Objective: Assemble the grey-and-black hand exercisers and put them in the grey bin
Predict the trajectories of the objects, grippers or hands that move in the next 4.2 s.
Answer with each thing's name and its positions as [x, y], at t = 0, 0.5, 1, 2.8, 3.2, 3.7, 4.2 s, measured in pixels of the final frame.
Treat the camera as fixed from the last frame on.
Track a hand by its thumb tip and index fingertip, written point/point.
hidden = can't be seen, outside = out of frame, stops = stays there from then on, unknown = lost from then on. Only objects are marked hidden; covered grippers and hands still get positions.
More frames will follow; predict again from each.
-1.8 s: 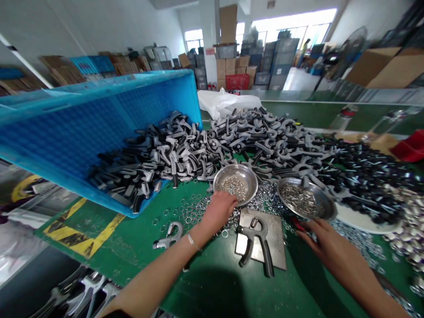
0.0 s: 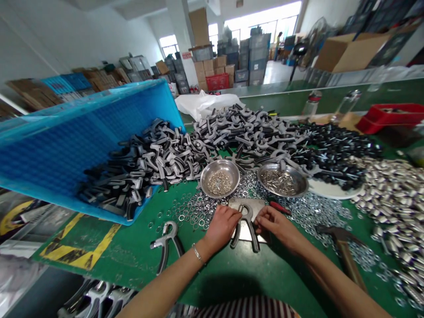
wooden-handled hammer: [346, 258] [346, 258] [346, 258] [312, 239] [261, 225] [286, 231] [285, 230]
left hand: [240, 221]/[243, 216] [236, 228]/[243, 217] [216, 199]/[222, 195] [226, 208]/[228, 210] [226, 207]/[228, 210] [242, 200]/[241, 203] [242, 205]/[242, 205]
right hand: [256, 216]/[259, 219] [251, 213]/[252, 217] [242, 217]/[242, 218] [314, 254]/[311, 248] [265, 232]/[270, 238] [284, 237]/[286, 249] [283, 236]/[284, 248]

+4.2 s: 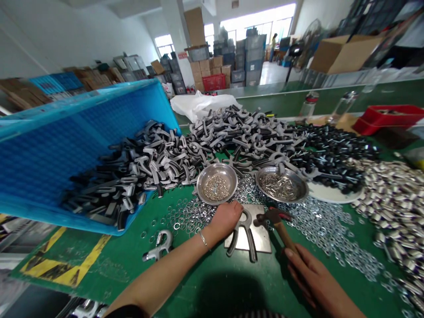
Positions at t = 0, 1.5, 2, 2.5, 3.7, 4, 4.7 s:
grey-and-black hand exerciser: [243, 231] [167, 248] stops
wooden-handled hammer: [286, 240] [304, 267] stops
grey-and-black slotted exerciser handle: hidden hidden hidden [155, 206] [282, 243] [251, 253] [249, 258]
silver coil spring: hidden hidden hidden hidden [329, 259] [275, 257] [270, 250]
left hand: [240, 213]/[240, 212] [157, 250]/[158, 246] [168, 192]/[162, 194] [165, 213]/[166, 205] [305, 251]/[298, 242] [275, 259]/[269, 250] [260, 264]/[258, 252]

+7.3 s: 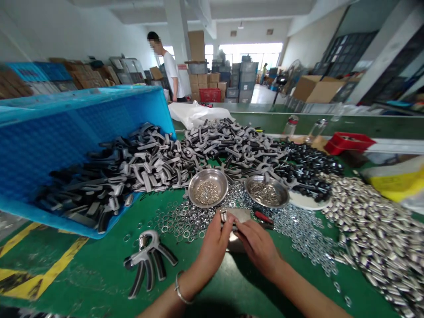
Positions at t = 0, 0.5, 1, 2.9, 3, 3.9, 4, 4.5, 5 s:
grey-and-black slotted exerciser handle: [229, 228] [238, 227] [241, 236] hidden hidden [233, 263] [230, 256] [232, 255] [239, 261]
silver coil spring: [224, 216] [233, 215] [233, 219] hidden hidden [231, 254] [228, 242] [227, 238] [238, 265]
black-knobbed adjustment screw: hidden hidden hidden hidden [242, 247] [243, 264] [240, 258] [242, 259] [243, 257]
left hand: [232, 218]/[233, 217] [244, 214]/[243, 222] [244, 216]/[244, 225] unknown
right hand: [240, 237]/[231, 223] [306, 197]/[307, 194] [305, 195]/[308, 192] unknown

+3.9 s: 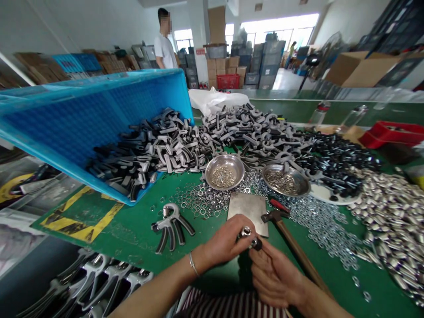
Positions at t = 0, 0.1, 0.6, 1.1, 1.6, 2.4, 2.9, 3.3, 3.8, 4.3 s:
wooden-handled hammer: [292, 243] [292, 243] [292, 243] [292, 243] [292, 243] [295, 236] [288, 233] [286, 231] [298, 220] [285, 212]
grey-and-black slotted exerciser handle: [248, 239] [245, 233] [246, 234] [253, 239] [252, 230] [247, 207] stops
silver coil spring: [245, 232] [242, 222] [242, 219] [252, 243] [248, 224] [255, 202] stops
black-knobbed adjustment screw: [256, 244] [254, 239] [256, 239] [257, 238] [258, 236] [251, 213] stops
left hand: [253, 233]/[254, 234] [251, 229]/[250, 232] [250, 225]/[250, 230] [257, 231]/[259, 231] [257, 221]/[260, 226] [278, 178]/[277, 182] [283, 178]/[280, 179] [250, 196]/[247, 200] [254, 202]/[250, 201] [252, 218]/[247, 189]
right hand: [258, 233]/[256, 267] [257, 235]/[252, 262] [253, 243]/[253, 250] [263, 230]/[257, 253] [264, 234]/[262, 246] [300, 249]/[294, 247] [290, 244]/[289, 241] [288, 242]/[288, 241] [299, 233]/[291, 222] [287, 219]/[279, 211]

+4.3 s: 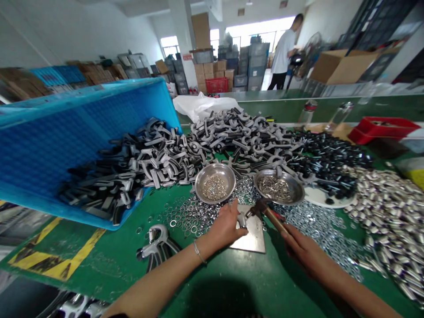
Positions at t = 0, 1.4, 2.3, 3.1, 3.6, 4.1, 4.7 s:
wooden-handled hammer: [280, 227] [289, 252] stops
grey-and-black slotted exerciser handle: [240, 220] [242, 225] [256, 276] [258, 285] [257, 301] [252, 303] outside
grey-and-black hooked exerciser handle: hidden [218, 182] [241, 255] [247, 288] [224, 260] [237, 260] [248, 288]
silver coil spring: [248, 214] hidden [269, 255] [268, 263] [259, 257] [250, 252] [264, 285]
black-knobbed adjustment screw: [244, 229] [246, 230] [256, 284] hidden hidden hidden hidden
left hand: [246, 235]/[239, 202] [232, 190]/[233, 183] [247, 271]/[244, 269] [240, 291]/[255, 278] [228, 251]/[234, 255] [241, 259]/[244, 269] outside/[241, 283]
right hand: [282, 236]/[274, 224] [280, 254]/[274, 246] [266, 262]/[266, 263] [271, 275]/[265, 266] [256, 260]/[255, 273] [247, 266]/[249, 268] [250, 293]/[246, 296]

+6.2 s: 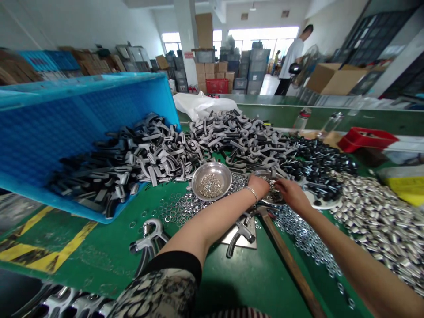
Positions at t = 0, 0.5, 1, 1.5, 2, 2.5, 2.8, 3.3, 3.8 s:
wooden-handled hammer: [280, 245] [280, 245] [280, 245] [271, 236] [274, 233] [271, 239] [295, 262] [278, 245] [278, 245]
small red-handled tool: [270, 214] [270, 214] [270, 214] [270, 214] [270, 214] [270, 214] [270, 214] [275, 201] [229, 202]
grey-and-black hooked exerciser handle: [237, 222] [237, 222] [235, 219] [236, 219] [242, 217] [239, 216] [250, 229] [246, 229] [246, 237]
left hand: [270, 192]/[269, 186] [264, 183]/[268, 183] [232, 215]/[231, 216] [237, 219]/[237, 222] [243, 225]/[240, 225] [241, 236]/[235, 207] [233, 219]/[228, 200] [236, 226]/[232, 214] [236, 231]/[231, 219]
right hand: [277, 184]/[274, 185] [255, 216]/[255, 221] [252, 213]/[251, 216] [269, 233]/[272, 235] [272, 231]/[273, 235] [269, 239]/[269, 247] [280, 228]/[282, 230] [267, 209]/[270, 210] [232, 199]/[231, 197]

